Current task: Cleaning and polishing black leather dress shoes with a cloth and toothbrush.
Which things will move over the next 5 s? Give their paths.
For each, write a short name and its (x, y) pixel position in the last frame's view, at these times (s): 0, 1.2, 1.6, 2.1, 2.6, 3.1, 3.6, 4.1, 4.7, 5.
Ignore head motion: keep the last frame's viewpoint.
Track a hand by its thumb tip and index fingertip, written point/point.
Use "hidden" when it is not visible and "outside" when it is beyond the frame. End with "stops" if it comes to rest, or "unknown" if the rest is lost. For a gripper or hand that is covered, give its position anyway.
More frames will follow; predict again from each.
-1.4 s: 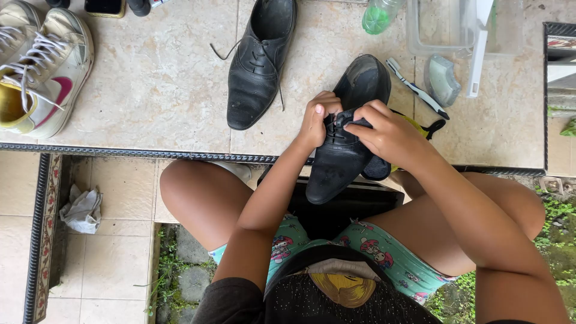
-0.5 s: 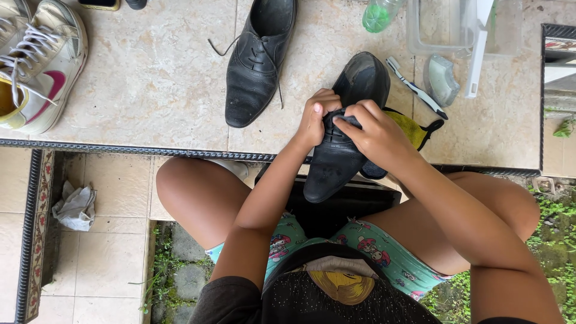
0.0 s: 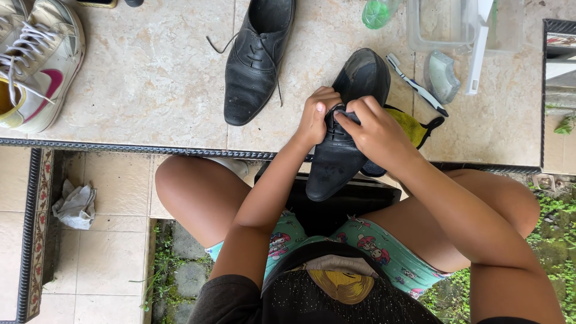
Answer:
black leather dress shoe: (346, 129) (346, 127) (346, 126) (345, 124) (342, 117) (344, 117) (345, 114) (349, 121) (351, 127) (349, 127)
yellow and grey cloth: (403, 135) (402, 133) (402, 132) (401, 134) (400, 136) (386, 155) (400, 130) (389, 151) stops
left hand: (321, 97)/(338, 117) (319, 100)/(334, 119) (321, 99)/(331, 119) (314, 99)/(329, 118) (312, 103)/(327, 115) (316, 104)/(331, 115) (341, 96)/(327, 112) (345, 97)/(339, 112) (345, 102)/(338, 116) (336, 96)/(334, 114)
right hand: (349, 117)/(340, 116) (348, 134)/(342, 138) (355, 132)/(340, 135) (362, 130)/(346, 132) (357, 123)/(353, 126) (361, 119)/(359, 125) (352, 132)/(349, 135) (365, 109)/(362, 106) (367, 98)/(364, 101) (353, 112)/(349, 114)

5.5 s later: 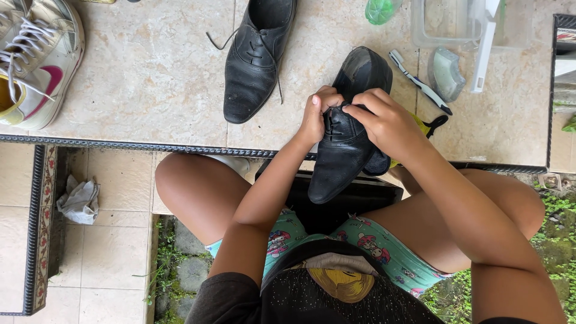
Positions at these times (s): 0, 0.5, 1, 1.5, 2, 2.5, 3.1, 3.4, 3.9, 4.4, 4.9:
yellow and grey cloth: (393, 148) (404, 130) (403, 129) (387, 154) (396, 145) (398, 133) (395, 140) (392, 144) (398, 134) (396, 137) (390, 144)
left hand: (316, 95)/(338, 117) (314, 94)/(337, 116) (313, 95)/(338, 115) (336, 98)/(337, 114) (335, 102)/(335, 114) (331, 106)/(338, 109) (333, 100)/(334, 113) (332, 101)/(332, 114) (331, 105)/(335, 112) (332, 97)/(326, 110) (329, 98)/(324, 110)
right hand: (358, 109)/(349, 110) (346, 120)/(344, 125) (349, 116)/(341, 120) (359, 119)/(355, 122) (378, 94)/(372, 90) (381, 70)/(376, 61) (381, 79)/(365, 80) (378, 87)/(363, 88) (389, 65)/(384, 57) (398, 69)/(390, 62) (388, 94)/(378, 87)

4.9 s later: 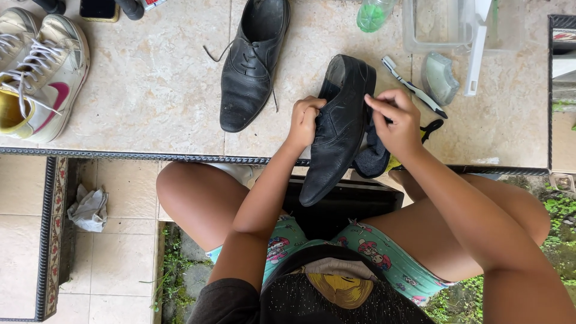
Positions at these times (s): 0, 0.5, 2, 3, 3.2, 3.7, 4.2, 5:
black leather dress shoe: (341, 127) (340, 127) (333, 119) stops
yellow and grey cloth: (380, 151) (379, 153) (381, 156) (389, 139) (389, 137) (386, 137) (384, 144) (373, 161)
right hand: (375, 102)/(365, 96) (374, 102)/(363, 94) (364, 112)/(357, 111) (340, 180)/(341, 182) (359, 142)/(353, 147) (352, 159)/(347, 158) (333, 187)/(328, 185) (346, 134)/(345, 133)

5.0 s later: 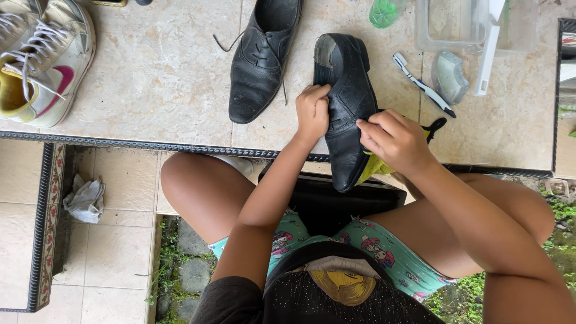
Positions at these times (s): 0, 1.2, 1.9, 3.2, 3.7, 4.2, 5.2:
yellow and grey cloth: (389, 153) (390, 157) (404, 145) (392, 116) (391, 128) (392, 131) (390, 127)
left hand: (326, 96)/(326, 107) (333, 97)/(329, 108) (325, 93)/(322, 108) (337, 87)/(332, 102) (353, 92)/(344, 102) stops
right hand: (363, 124)/(362, 124) (367, 121)/(361, 126) (365, 127)/(356, 132) (407, 89)/(414, 74) (347, 170)/(351, 156) (355, 178)/(355, 167) (363, 164)/(356, 160)

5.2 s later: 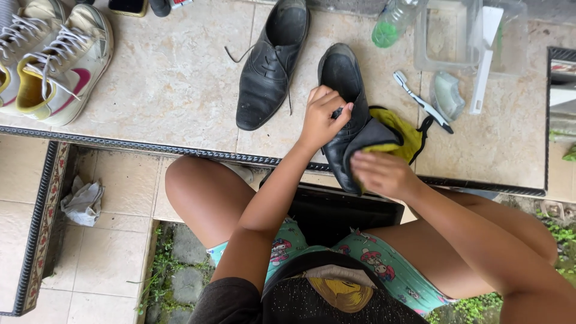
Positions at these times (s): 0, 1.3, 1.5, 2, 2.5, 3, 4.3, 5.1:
black leather dress shoe: (347, 117) (347, 116) (346, 117) (345, 118) (342, 118) (337, 124) stops
left hand: (353, 102)/(343, 113) (350, 100)/(340, 115) (351, 100)/(339, 115) (344, 100)/(331, 117) (334, 101)/(322, 117) (324, 103)/(313, 115) (328, 106)/(315, 118) (329, 106)/(315, 118)
right hand: (360, 174)/(353, 170) (364, 189)/(350, 169) (371, 172)/(356, 153) (383, 152)/(364, 135) (353, 176)/(335, 155) (365, 153)/(349, 129) (352, 149)/(342, 117) (356, 145)/(348, 116)

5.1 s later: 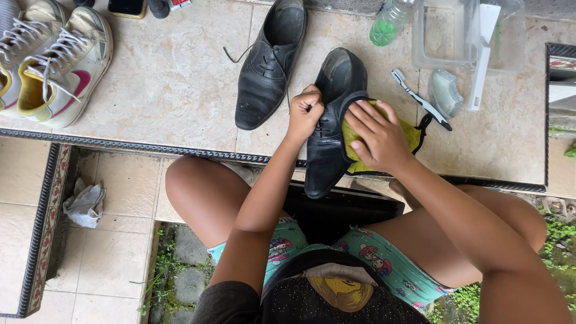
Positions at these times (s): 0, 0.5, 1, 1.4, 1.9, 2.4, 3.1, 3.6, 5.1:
black leather dress shoe: (333, 123) (333, 123) (334, 124) (339, 128) (329, 133) (330, 135) (334, 135) (335, 132) (341, 134)
yellow and grey cloth: (380, 133) (381, 138) (383, 135) (386, 131) (381, 133) (385, 123) (382, 139) (393, 129) (373, 125)
left hand: (325, 103)/(311, 115) (321, 101)/(308, 114) (333, 101)/(329, 112) (345, 107)/(332, 120) (328, 106)/(318, 117) (328, 109)/(316, 119) (334, 111)/(322, 121) (330, 105)/(320, 118) (328, 105)/(332, 119)
right hand: (352, 141)/(343, 113) (348, 178)/(335, 153) (344, 162)/(338, 132) (358, 101)/(366, 74) (350, 160)/(349, 119) (350, 134)/(359, 88) (385, 80)/(379, 76) (359, 138)/(367, 107) (351, 145)/(338, 131)

